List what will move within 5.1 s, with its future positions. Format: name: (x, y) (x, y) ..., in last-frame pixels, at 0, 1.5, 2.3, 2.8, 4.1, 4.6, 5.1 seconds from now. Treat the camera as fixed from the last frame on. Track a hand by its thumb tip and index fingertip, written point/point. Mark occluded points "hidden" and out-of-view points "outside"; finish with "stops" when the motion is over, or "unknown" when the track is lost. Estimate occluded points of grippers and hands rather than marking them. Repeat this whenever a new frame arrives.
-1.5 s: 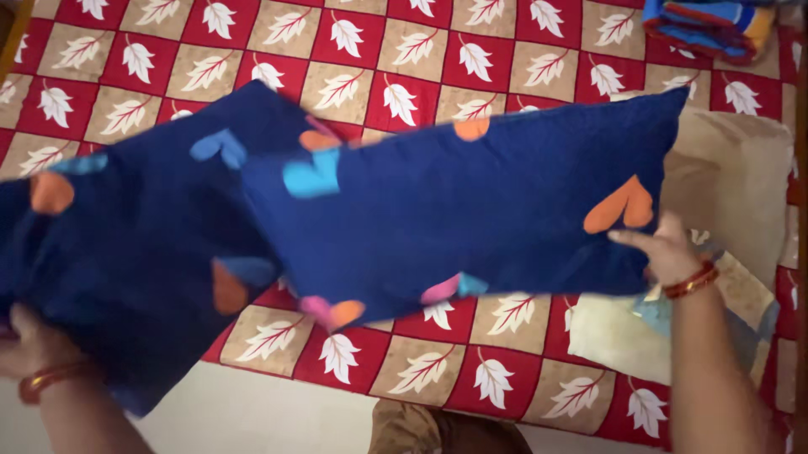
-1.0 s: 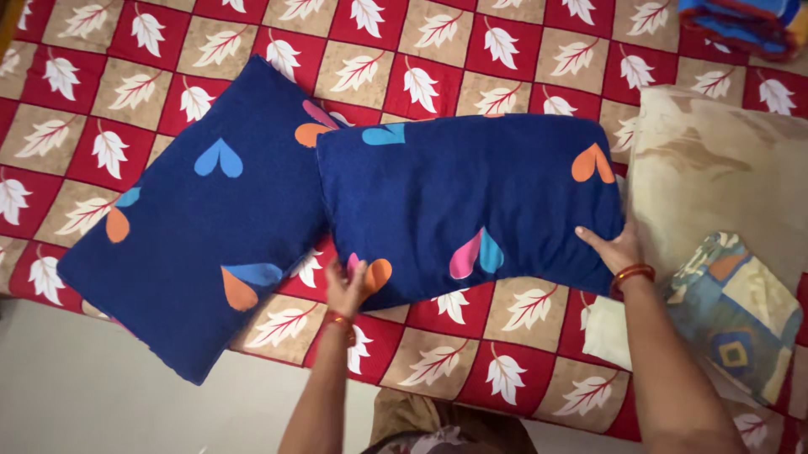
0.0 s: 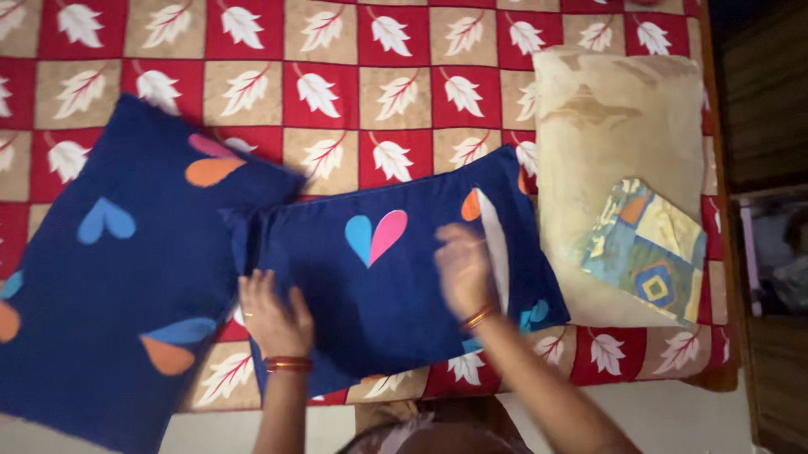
left hand: (293, 287)/(268, 271) (478, 288)/(473, 295) (466, 260)/(493, 235) (481, 202)/(477, 194) (376, 307)/(367, 270) (376, 343)/(365, 312) (319, 367)/(298, 349)
right hand: (446, 249)/(448, 239) (497, 316)/(505, 303) (518, 352)/(529, 352) (520, 340)/(526, 344) (387, 307)/(375, 275) (379, 349)/(371, 311) (475, 322)/(480, 291)

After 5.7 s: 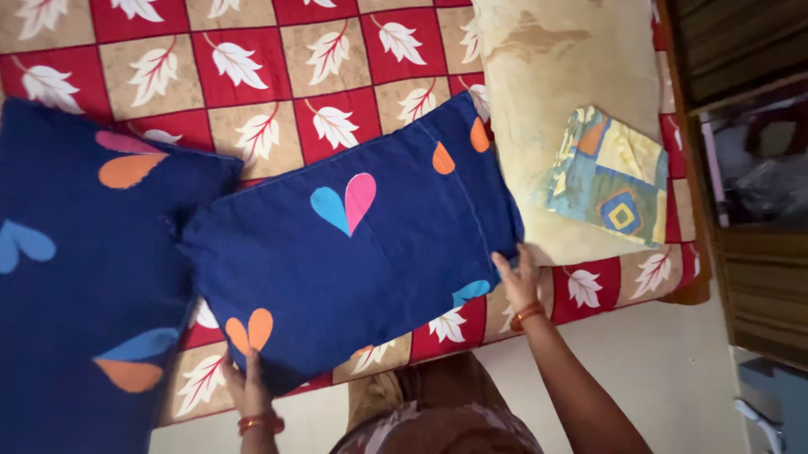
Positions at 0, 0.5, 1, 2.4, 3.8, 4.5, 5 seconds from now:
navy pillow with heart print: (353, 246) (363, 338) (372, 243) (359, 267) (360, 186) (340, 196) (338, 196)
beige stained pillow: (574, 107) (574, 107) (574, 107) (574, 107) (574, 107) (574, 107) (601, 117)
folded patterned pillowcase: (610, 177) (610, 177) (610, 177) (610, 177) (610, 177) (610, 177) (656, 170)
left hand: (250, 350)/(232, 346) (133, 366)/(139, 352) (249, 283)/(214, 270) (391, 321)/(379, 289) (366, 228)/(335, 190) (345, 275)/(324, 276) (346, 259)/(357, 261)
right hand: (496, 258)/(516, 246) (611, 232)/(600, 208) (448, 206)/(448, 195) (394, 318)/(386, 284) (498, 268)/(512, 251) (595, 248)/(578, 244) (614, 234)/(607, 220)

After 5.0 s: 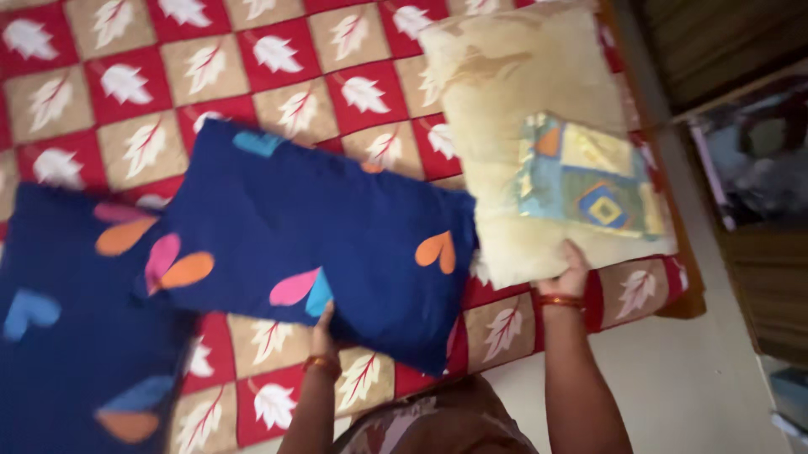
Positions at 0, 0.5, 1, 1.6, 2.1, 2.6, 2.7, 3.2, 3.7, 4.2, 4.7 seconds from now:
navy pillow with heart print: (316, 246) (332, 237) (399, 239) (349, 269) (451, 204) (476, 128) (460, 132) (474, 130) (531, 84) stops
beige stained pillow: (537, 139) (559, 153) (98, 261) (110, 377) (110, 377) (110, 377) (110, 377) (110, 377) (110, 377) (110, 377) hidden
folded patterned pillowcase: (590, 177) (591, 81) (172, 245) (99, 383) (99, 383) (99, 383) (99, 383) (99, 383) (99, 383) hidden hidden
left hand: (331, 302)/(346, 303) (319, 303)/(304, 306) (112, 389)/(135, 348) (299, 319)/(309, 311) (335, 226)/(293, 206) (420, 229)/(397, 219) (433, 251)/(413, 238) (449, 274)/(436, 260) (390, 263)/(387, 255) (401, 165)/(358, 158) (407, 166)/(367, 159)
right hand: (570, 241)/(564, 229) (612, 206)/(609, 147) (349, 295)/(336, 279) (437, 287)/(438, 279) (564, 243)/(561, 209) (519, 216)/(528, 206) (511, 220)/(516, 216) (526, 235)/(530, 230) (497, 263)/(502, 252) (462, 104)/(460, 94) outside

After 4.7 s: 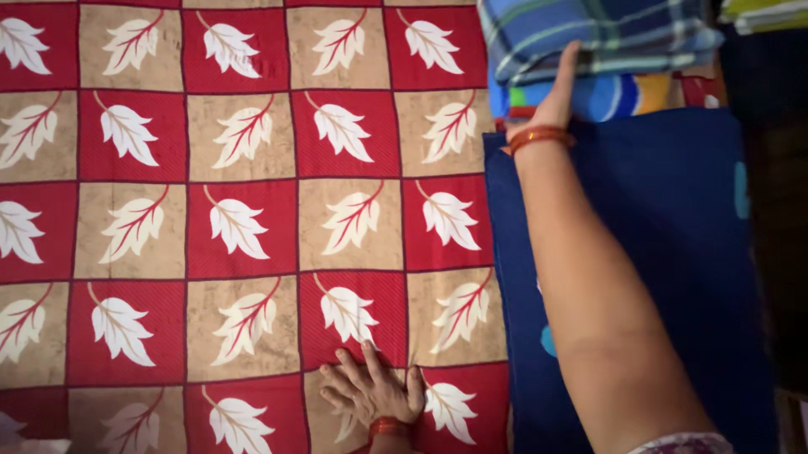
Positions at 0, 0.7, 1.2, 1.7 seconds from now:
stack of folded plaid and colorful blankets: (596, 44) (595, 28) (218, 197) (194, 297)
left hand: (415, 365)/(364, 342) (418, 376)/(367, 355) (415, 394)/(364, 376) (390, 417)/(336, 403)
right hand: (574, 51)/(543, 70) (594, 42)/(578, 52) (268, 292)/(264, 280) outside

